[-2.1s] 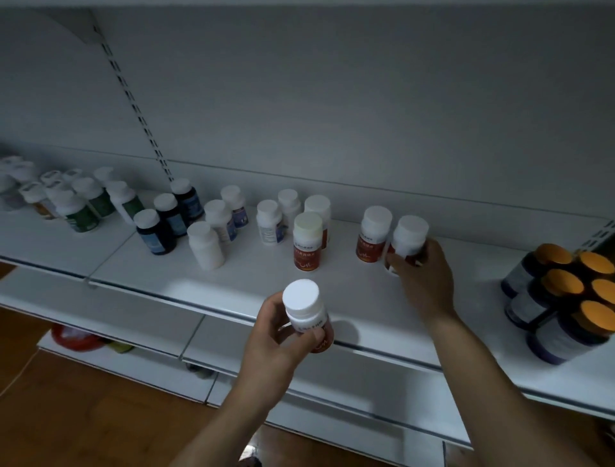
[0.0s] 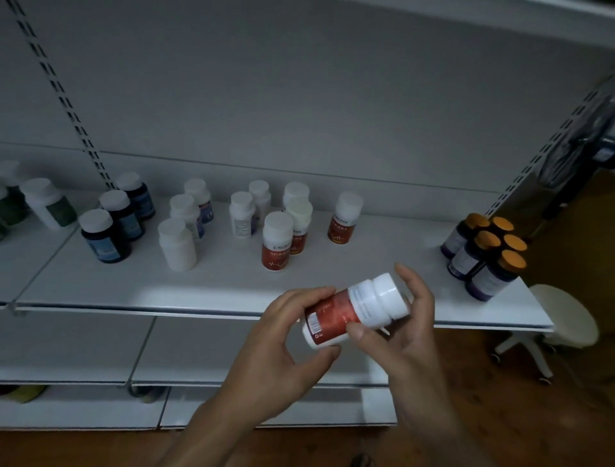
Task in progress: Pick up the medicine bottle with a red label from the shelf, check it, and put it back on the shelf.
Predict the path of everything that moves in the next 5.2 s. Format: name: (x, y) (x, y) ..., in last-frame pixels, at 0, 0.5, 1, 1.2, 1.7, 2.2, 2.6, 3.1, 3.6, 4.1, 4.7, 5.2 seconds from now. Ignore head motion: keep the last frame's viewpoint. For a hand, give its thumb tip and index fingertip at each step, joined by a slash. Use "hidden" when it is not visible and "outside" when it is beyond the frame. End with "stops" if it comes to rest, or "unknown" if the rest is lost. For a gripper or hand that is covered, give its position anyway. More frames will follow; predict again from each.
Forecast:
white medicine bottle with red label: (354, 310) (410, 318) (403, 299) (396, 298) (391, 306) (387, 299) (395, 293) (390, 290) (390, 293) (389, 279) (329, 284) (337, 289)
white medicine bottle with red label: (344, 218) (344, 218) (344, 218) (344, 218) (344, 218) (344, 218) (344, 218) (344, 218) (344, 218) (344, 218) (344, 218) (371, 228)
left hand: (341, 347)/(336, 287) (448, 359)/(426, 271) (380, 330)/(379, 268) (367, 328)/(367, 270) (360, 321)/(355, 289) (357, 302)/(355, 276) (370, 305)/(366, 270) (364, 303)/(359, 261) (370, 317)/(367, 268) (372, 287)/(370, 282) (346, 314)/(329, 283) (348, 318)/(333, 286)

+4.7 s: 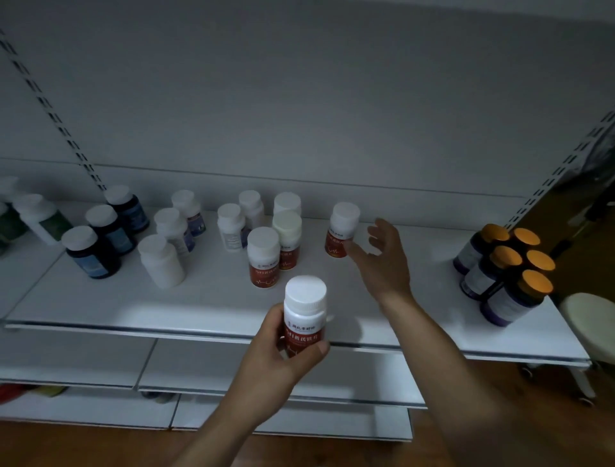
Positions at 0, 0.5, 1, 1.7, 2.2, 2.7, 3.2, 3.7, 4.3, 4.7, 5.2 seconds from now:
white medicine bottle with red label: (305, 316) (315, 320) (338, 232) stops
white medicine bottle with red label: (341, 230) (368, 242) (425, 326) (347, 339) (334, 349) (333, 343) (361, 341) (353, 344) (357, 346) (357, 344) (361, 340)
left hand: (327, 346)/(311, 310) (331, 350)/(317, 312) (348, 254)/(331, 234) (353, 376)/(344, 316) (341, 377)/(329, 319) (365, 374)/(343, 295) (390, 370)/(374, 286) (331, 363)/(329, 305) (345, 374)/(328, 277) (337, 353)/(332, 294) (348, 357)/(342, 289)
right hand: (345, 241)/(372, 219) (354, 254)/(369, 236) (395, 346)/(417, 312) (325, 365)/(345, 313) (313, 384)/(345, 306) (361, 316)/(320, 320) (363, 317)/(336, 307) (373, 351)/(389, 304) (380, 346)/(371, 308) (375, 347)/(370, 305) (374, 333)/(374, 303)

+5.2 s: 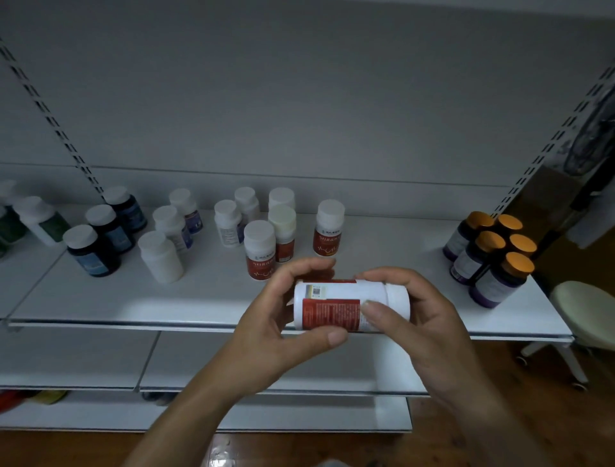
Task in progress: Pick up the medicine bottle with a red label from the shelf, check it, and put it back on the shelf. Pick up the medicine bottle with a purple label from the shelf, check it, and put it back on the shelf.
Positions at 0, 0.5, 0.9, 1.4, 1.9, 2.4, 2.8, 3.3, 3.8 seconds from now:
white medicine bottle with red label: (352, 305) (357, 302) (357, 296) (368, 288) (362, 287) (348, 271) (338, 273) (327, 248) (329, 250)
purple-label bottle with orange cap: (502, 280) (502, 280) (502, 280) (502, 280) (502, 280) (502, 280) (499, 287) (454, 305) (436, 327)
left hand: (342, 329)/(335, 268) (341, 328)/(337, 274) (340, 322)/(333, 270) (366, 324)/(351, 285) (381, 310)/(365, 278) (366, 290)/(352, 266) (356, 291)/(339, 266) (345, 273)/(327, 246) (425, 359)/(412, 297)
right hand: (365, 307)/(365, 280) (369, 307)/(371, 273) (370, 307)/(375, 262) (364, 286)/(385, 239) (403, 280)/(416, 250) (492, 275)/(534, 270) (487, 285)/(513, 273) (435, 311)/(462, 289) (415, 342)/(442, 304)

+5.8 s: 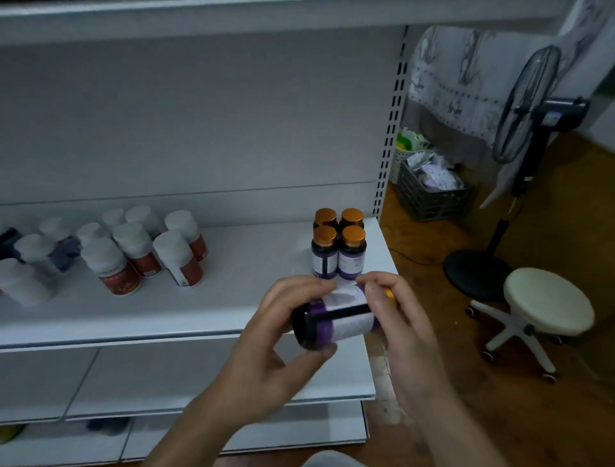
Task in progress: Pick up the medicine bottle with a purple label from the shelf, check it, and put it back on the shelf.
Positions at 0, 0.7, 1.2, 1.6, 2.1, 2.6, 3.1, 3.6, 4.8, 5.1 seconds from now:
purple-label bottle with orange cap: (341, 315) (337, 304) (297, 285) (266, 281) (274, 265) (304, 259) (280, 271) (260, 283) (254, 240) (239, 232)
purple-label bottle with orange cap: (324, 252) (324, 252) (324, 252) (324, 252) (324, 252) (324, 252) (324, 252) (323, 252) (312, 292) (305, 297)
left hand: (333, 340)/(333, 282) (323, 327)/(320, 287) (285, 309)/(286, 272) (265, 303)/(268, 260) (274, 287)/(278, 247) (276, 257)/(305, 267) (313, 306)/(302, 267) (289, 303)/(275, 275) (269, 261)/(254, 238) (274, 305)/(262, 275)
right hand: (353, 283)/(349, 280) (350, 294)/(348, 279) (317, 279)/(316, 265) (296, 284)/(297, 263) (303, 270)/(304, 250) (321, 253)/(329, 232) (289, 270)/(296, 236) (312, 231)/(320, 233) (298, 277)/(304, 244) (291, 287)/(294, 251)

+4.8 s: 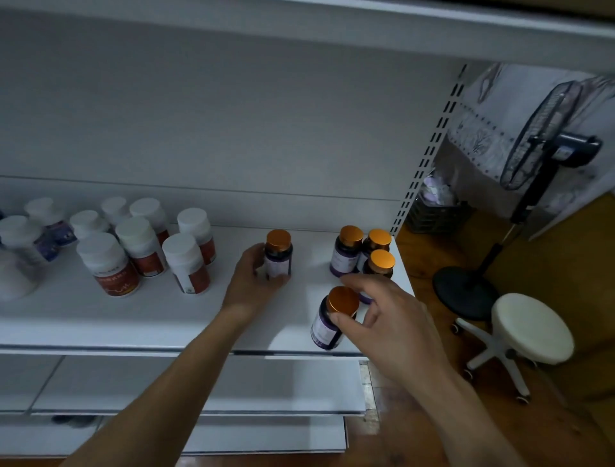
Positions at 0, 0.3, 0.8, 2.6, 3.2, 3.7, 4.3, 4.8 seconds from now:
purple-label bottle with orange cap: (333, 318) (326, 323) (318, 319) (349, 311) (348, 307) (345, 316) (345, 310) (348, 318)
left hand: (286, 276)/(271, 248) (298, 335)/(286, 298) (332, 347)/(321, 299) (363, 345)/(346, 268) (329, 333)/(326, 281) (331, 343)/(325, 279) (325, 329)/(319, 285) (328, 321)/(319, 286)
right hand: (332, 309)/(339, 271) (324, 320)/(329, 279) (305, 354)/(315, 272) (361, 291)/(339, 282) (358, 292)/(355, 275) (352, 321)/(353, 290) (364, 322)/(359, 278) (351, 330)/(358, 287)

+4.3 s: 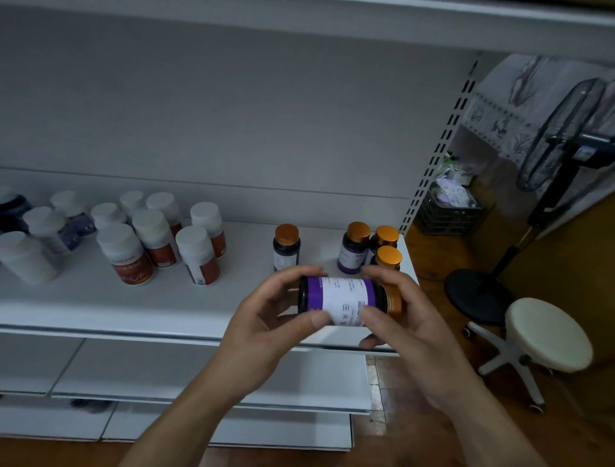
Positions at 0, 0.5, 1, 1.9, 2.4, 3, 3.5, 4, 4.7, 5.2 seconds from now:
purple-label bottle with orange cap: (348, 300) (350, 307) (350, 299) (348, 293) (328, 298) (299, 299) (283, 276) (288, 256) stops
purple-label bottle with orange cap: (385, 262) (385, 262) (385, 262) (385, 262) (385, 262) (381, 272) (377, 286) (357, 299) (329, 314) (348, 300)
left hand: (327, 318)/(323, 276) (330, 310)/(323, 276) (334, 318)/(325, 268) (340, 318)/(333, 276) (342, 322)/(331, 285) (312, 315)/(295, 286) (295, 291)/(282, 269) (303, 270)/(286, 248) (340, 339)/(326, 279) (333, 336)/(318, 278)
right hand: (365, 311)/(363, 270) (353, 319)/(362, 279) (357, 306)/(361, 276) (358, 303)/(367, 265) (356, 284)/(363, 262) (368, 282)/(389, 265) (367, 299)/(383, 283) (344, 317)/(363, 295) (316, 339)/(338, 278) (346, 324)/(379, 267)

